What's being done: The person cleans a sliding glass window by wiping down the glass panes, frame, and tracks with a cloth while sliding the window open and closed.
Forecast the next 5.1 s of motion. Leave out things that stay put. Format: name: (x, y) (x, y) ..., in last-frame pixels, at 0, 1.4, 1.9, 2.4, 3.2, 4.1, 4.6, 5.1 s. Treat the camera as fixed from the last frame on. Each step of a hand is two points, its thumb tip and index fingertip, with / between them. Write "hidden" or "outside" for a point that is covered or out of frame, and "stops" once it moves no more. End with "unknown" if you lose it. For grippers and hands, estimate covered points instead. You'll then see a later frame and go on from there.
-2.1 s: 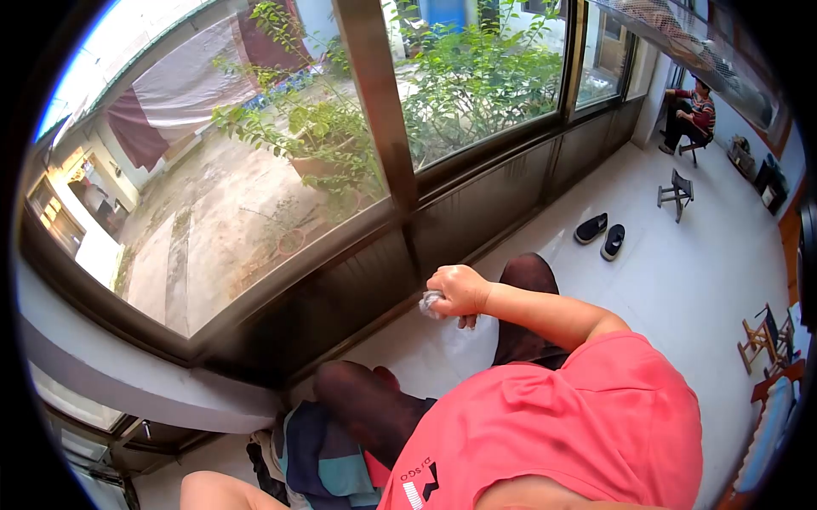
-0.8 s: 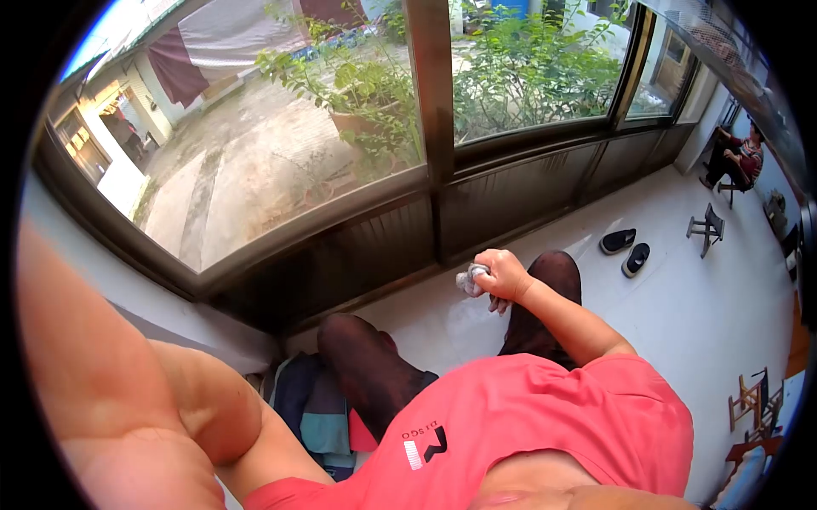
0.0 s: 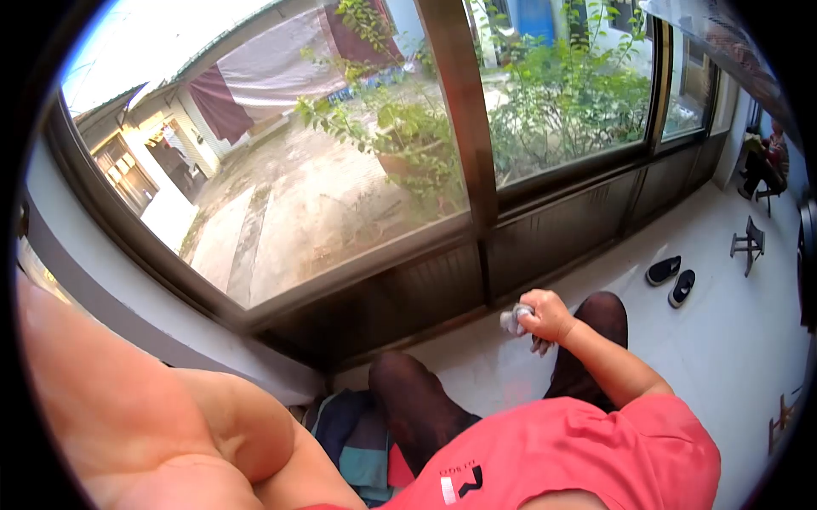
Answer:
grey cleaning cloth: (517, 320) (551, 300) hidden hidden (548, 138) (540, 176) (605, 164) (574, 181)
left hand: (219, 415)/(191, 358) (602, 500)/(650, 464) unknown
right hand: (522, 315)/(523, 312) (560, 286)/(552, 292) unknown

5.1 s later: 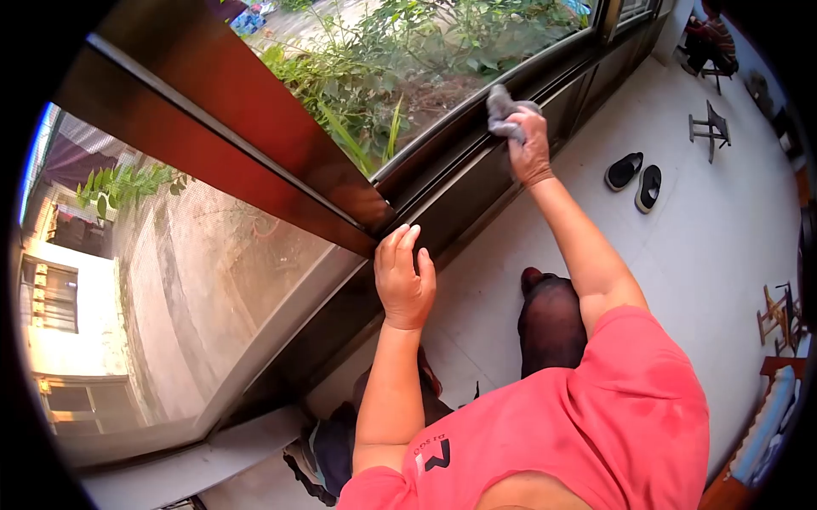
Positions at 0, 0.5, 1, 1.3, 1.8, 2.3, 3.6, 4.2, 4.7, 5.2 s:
grey cleaning cloth: (509, 115) (498, 127) (457, 167) (490, 137) (506, 120) (480, 147) (468, 239) (471, 255) (475, 236) (401, 35)
left hand: (421, 250)/(416, 227) (422, 251)/(417, 228) (422, 250)/(418, 228) (423, 252)/(420, 230) (422, 253)/(419, 231) (421, 256)/(418, 234) (452, 251)/(439, 223) (430, 241)/(435, 232) (461, 257)/(463, 238) (434, 243)/(436, 232)
right hand: (501, 137)/(493, 128) (490, 151)/(489, 140) (462, 189)/(458, 178) (488, 162)/(485, 150) (506, 138)/(506, 128) (487, 165)/(484, 152) (474, 208)/(447, 202) (493, 221)/(479, 223) (484, 224)/(476, 223) (412, 66)/(415, 34)

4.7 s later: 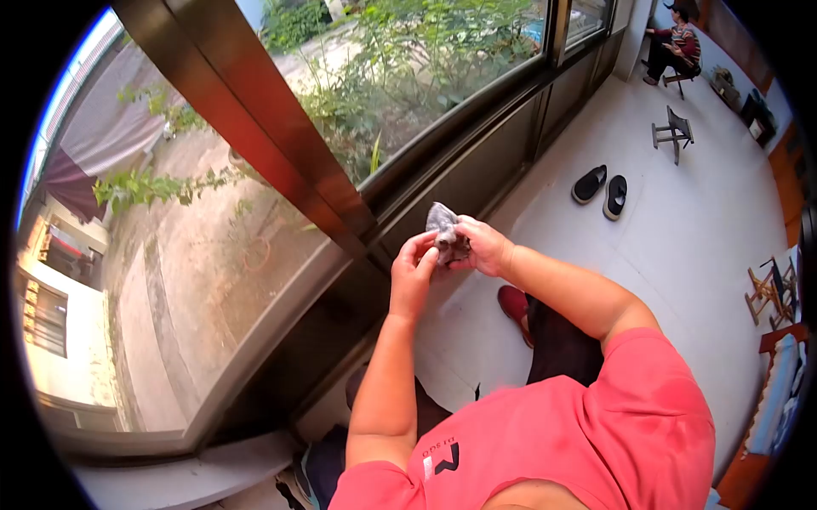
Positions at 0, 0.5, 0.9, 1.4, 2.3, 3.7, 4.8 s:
grey cleaning cloth: (446, 235) (379, 72) outside outside (472, 25) (451, 83) (478, 255)
left hand: (434, 250)/(435, 235) (411, 244)/(413, 236) (411, 244)/(413, 237) (415, 248)/(417, 240) (417, 249)/(418, 242) (419, 248)/(420, 243) (420, 276)/(417, 277)
right hand: (453, 225)/(446, 226) (387, 95)/(388, 71) outside outside (456, 36)/(466, 23) (441, 85)/(450, 71) (493, 248)/(472, 221)

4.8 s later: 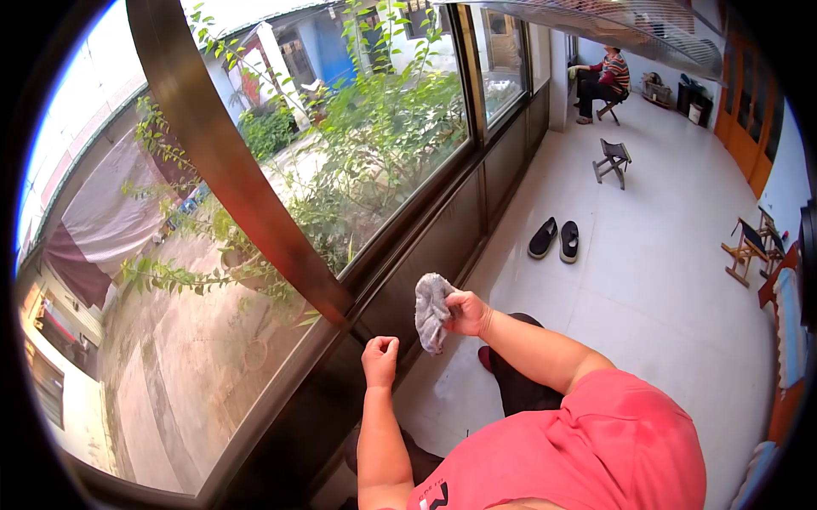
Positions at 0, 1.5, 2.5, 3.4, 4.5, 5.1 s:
grey cleaning cloth: (433, 311) (421, 375) (417, 369) (440, 382) (234, 18) hidden
left hand: (396, 340)/(394, 342) (415, 366)/(409, 352) (398, 374)/(398, 358) (434, 425)/(430, 422) (201, 175)/(211, 160) (145, 16)/outside
right hand: (443, 302)/(424, 287) (424, 378)/(416, 357) (402, 365)/(397, 367) (429, 378)/(425, 387) (198, 45)/(213, 20) unknown

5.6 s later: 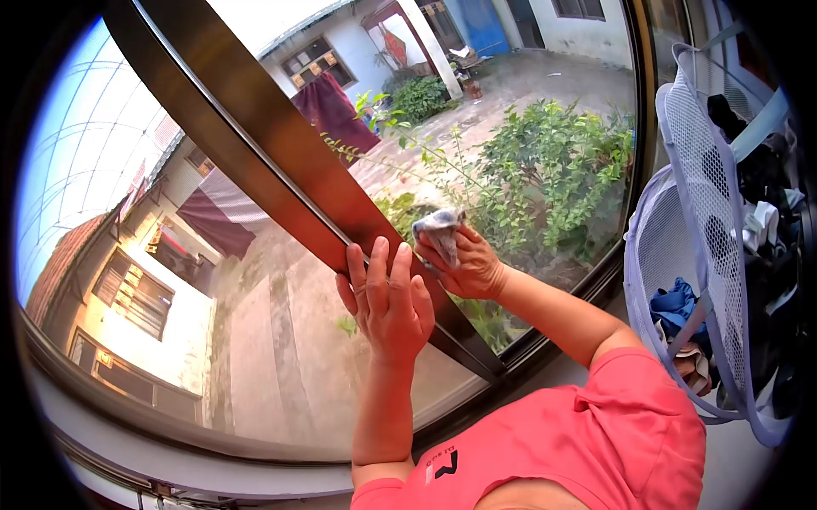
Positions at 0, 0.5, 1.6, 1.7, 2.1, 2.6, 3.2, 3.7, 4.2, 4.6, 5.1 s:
grey cleaning cloth: (439, 236) outside outside (408, 9) (402, 8) (341, 37) (359, 59) (368, 91) (363, 109) (553, 28) (601, 30)
left hand: (411, 277)/(403, 246) (413, 276)/(404, 247) (451, 254)/(446, 224) (452, 254)/(446, 225) (453, 251)/(446, 226) (444, 272)/(444, 249) (421, 262)/(415, 242) stops
right hand: (436, 262)/(410, 236) outside (440, 6)/outside (400, 63)/(393, 41) (400, 20)/outside (345, 90)/(334, 68) (363, 116)/(349, 95) (369, 134)/(351, 115) (367, 163)/(348, 139) (524, 30)/(534, 15) (581, 18)/(585, 19)

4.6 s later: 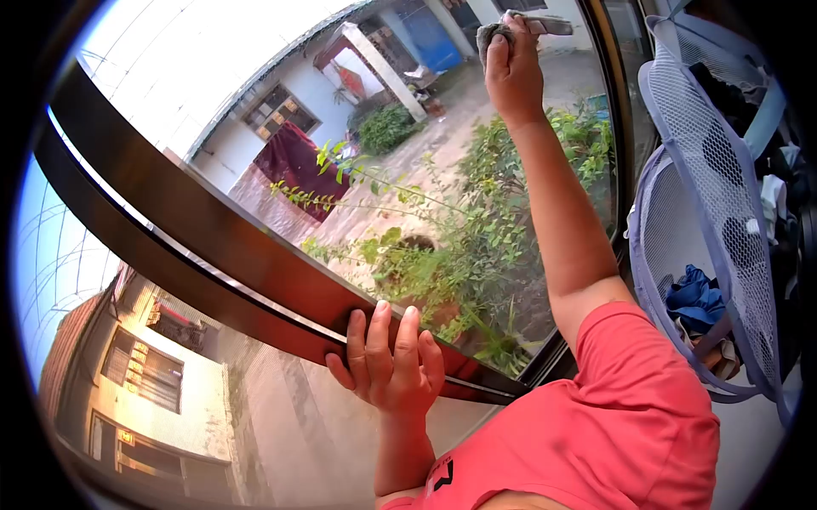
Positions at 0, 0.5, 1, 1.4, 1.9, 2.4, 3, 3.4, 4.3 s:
grey cleaning cloth: (513, 32) (559, 20) (567, 23) outside (600, 56) (580, 60) (581, 85) (515, 18) (557, 101)
left hand: (418, 334)/(412, 315) (422, 333)/(409, 315) (422, 329)/(398, 308) (431, 323)/(399, 304) (430, 319)/(398, 301) (419, 324)/(395, 300) (420, 325)/(400, 302) (418, 324)/(395, 302) (422, 324)/(401, 299)
right hand: (481, 42)/(488, 21) (536, 12)/(539, 12) (540, 17)/(548, 14) outside (594, 46)/(595, 54) (573, 49)/(569, 59) (565, 72)/(566, 74) (502, 39)/(506, 14) (547, 105)/(553, 91)

